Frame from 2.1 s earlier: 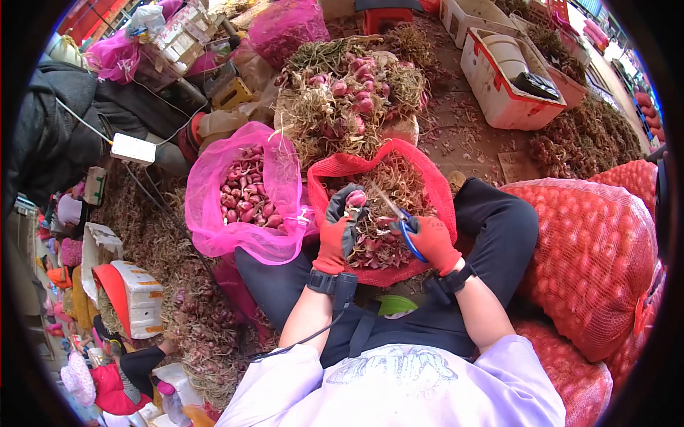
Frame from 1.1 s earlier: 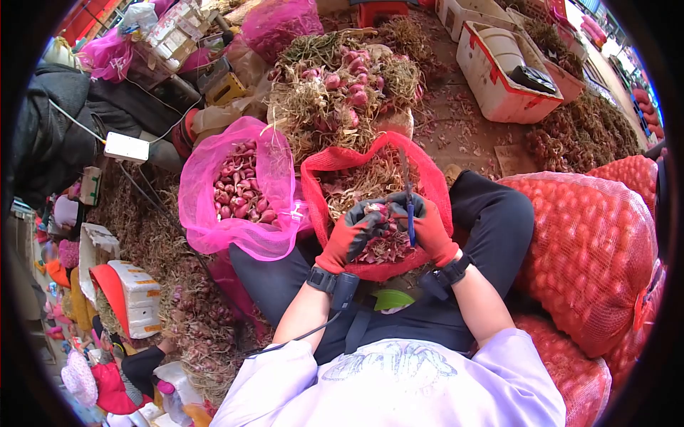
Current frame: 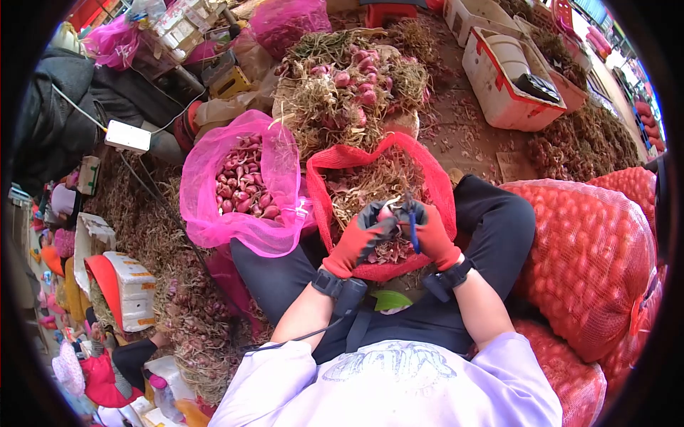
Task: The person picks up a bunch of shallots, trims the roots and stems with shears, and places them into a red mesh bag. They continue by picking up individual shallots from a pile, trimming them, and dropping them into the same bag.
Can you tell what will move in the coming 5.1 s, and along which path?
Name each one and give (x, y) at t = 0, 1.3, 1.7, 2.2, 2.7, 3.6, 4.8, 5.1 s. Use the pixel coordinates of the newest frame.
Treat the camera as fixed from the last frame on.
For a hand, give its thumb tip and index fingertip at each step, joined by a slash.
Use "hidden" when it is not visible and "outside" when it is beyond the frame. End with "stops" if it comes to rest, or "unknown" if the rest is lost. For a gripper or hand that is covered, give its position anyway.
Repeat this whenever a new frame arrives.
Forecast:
blue-handled shears: (411, 211) (428, 189) (422, 194) (417, 198) (404, 200) (398, 217) (373, 225) (410, 192)
purple shallot: (386, 215) (374, 208) (390, 210) (389, 216) (369, 204) (365, 211) (378, 216) (381, 217)
left hand: (387, 213)/(392, 211) (362, 202)/(369, 201) (388, 213)/(392, 204) (389, 221)/(389, 206) (364, 201)/(379, 192) (360, 209)/(366, 208) (383, 236)/(383, 227) (376, 228)/(381, 226)
right hand: (396, 221)/(396, 213) (414, 205)/(410, 194) (407, 213)/(403, 202) (404, 211)/(403, 201) (392, 218)/(400, 205) (397, 234)/(405, 222) (376, 234)/(379, 223) (400, 202)/(395, 202)

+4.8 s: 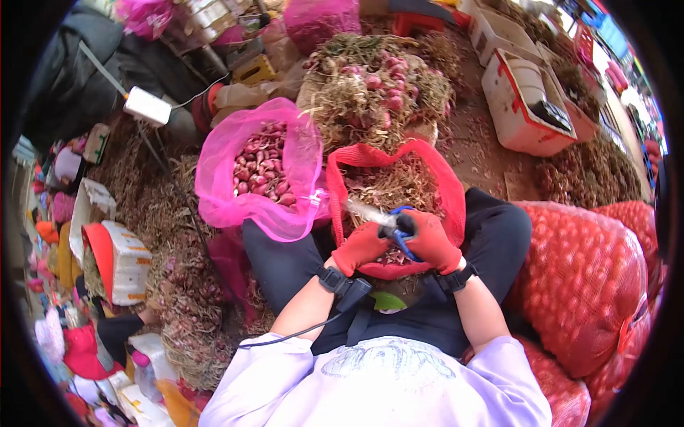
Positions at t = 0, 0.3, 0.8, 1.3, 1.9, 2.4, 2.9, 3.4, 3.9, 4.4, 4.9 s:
blue-handled shears: (389, 222) (427, 196) (405, 184) (371, 168) (313, 124) (468, 218) (400, 216) (397, 217) (403, 217) (408, 215) (421, 213)
purple shallot: (394, 215) (397, 216) (376, 206) (339, 190) (360, 195) (377, 199) hidden hidden hidden hidden (388, 218)
left hand: (395, 235)/(395, 227) (390, 226)/(395, 226) (372, 207)/(372, 193) (329, 184)/(340, 174) (382, 207)/(395, 205) (374, 205)/(376, 183) (380, 215)/(390, 208) (378, 209)/(379, 203) (379, 210)/(380, 204) (377, 221)/(383, 212) (383, 222)/(387, 212)
right hand: (392, 232)/(395, 222) (417, 204)/(412, 203) (393, 193)/(389, 195) (358, 184)/(354, 182) (305, 142)/(301, 139) (454, 221)/(452, 218) (387, 215)/(382, 209) (365, 238)/(361, 236) (362, 237)/(356, 236) (385, 226)/(385, 221) (410, 218)/(406, 215)

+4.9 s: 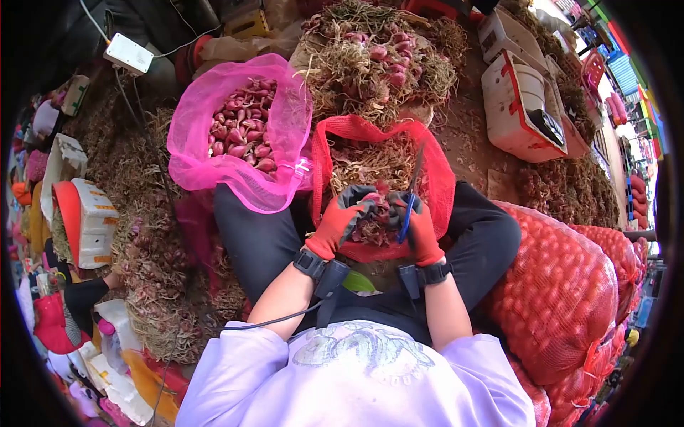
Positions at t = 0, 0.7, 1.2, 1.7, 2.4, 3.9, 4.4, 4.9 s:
blue-handled shears: (410, 199) (393, 212) (389, 212) (396, 212) (397, 210) (457, 185) (454, 186) (423, 180)
purple shallot: (374, 199) (357, 189) (349, 183) (348, 181) (351, 179) hidden hidden hidden
shallot with dry stem: hidden hidden hidden hidden hidden (419, 221) (400, 210) (401, 184)
left hand: (368, 202)/(373, 192) (355, 192)/(357, 179) (344, 184)/(346, 174) (349, 188)/(346, 173) (336, 178)/(351, 174) (406, 195)/(408, 166) (403, 221)/(407, 206) (386, 190)/(390, 180)
right hand: (398, 202)/(393, 198) (388, 228)/(401, 221) (388, 230)/(404, 216) (386, 226)/(400, 216) (387, 227)/(398, 214) (449, 196)/(453, 195) (446, 195)/(447, 194) (415, 186)/(411, 175)

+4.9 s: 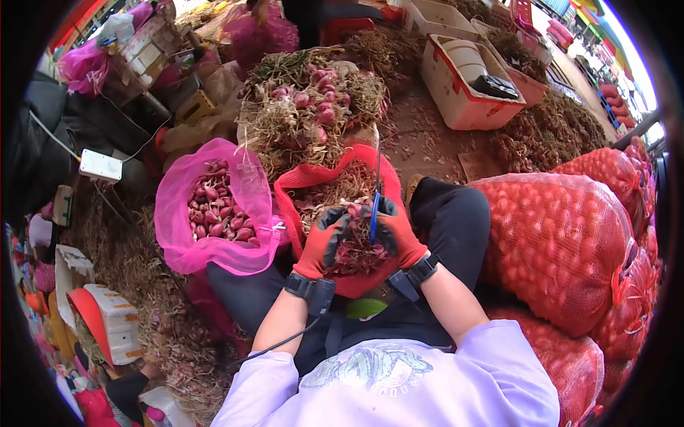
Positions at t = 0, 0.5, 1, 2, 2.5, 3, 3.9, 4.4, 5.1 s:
blue-handled shears: (376, 199) (358, 212) (355, 225) (358, 231) (365, 223) (367, 221) (362, 222) (367, 215) (381, 198)
shallot with dry stem: (356, 211) (315, 205) (318, 217) (324, 218) (327, 206) (329, 202) (322, 211) (357, 226) (356, 213)
left hand: (347, 221)/(350, 210) (300, 203)/(313, 201) (305, 203)/(323, 211) (323, 209)/(329, 214) (320, 206)/(322, 189) (327, 212)/(320, 187) (307, 204)/(325, 198) (364, 239)/(359, 208) (346, 210)/(355, 219)
right hand: (370, 207)/(365, 199) (355, 232)/(370, 213) (363, 246)/(373, 222) (357, 250)/(370, 230) (361, 240)/(376, 224) (363, 236)/(373, 232) (363, 241)/(374, 228) (365, 226)/(359, 222) (371, 208)/(366, 208)

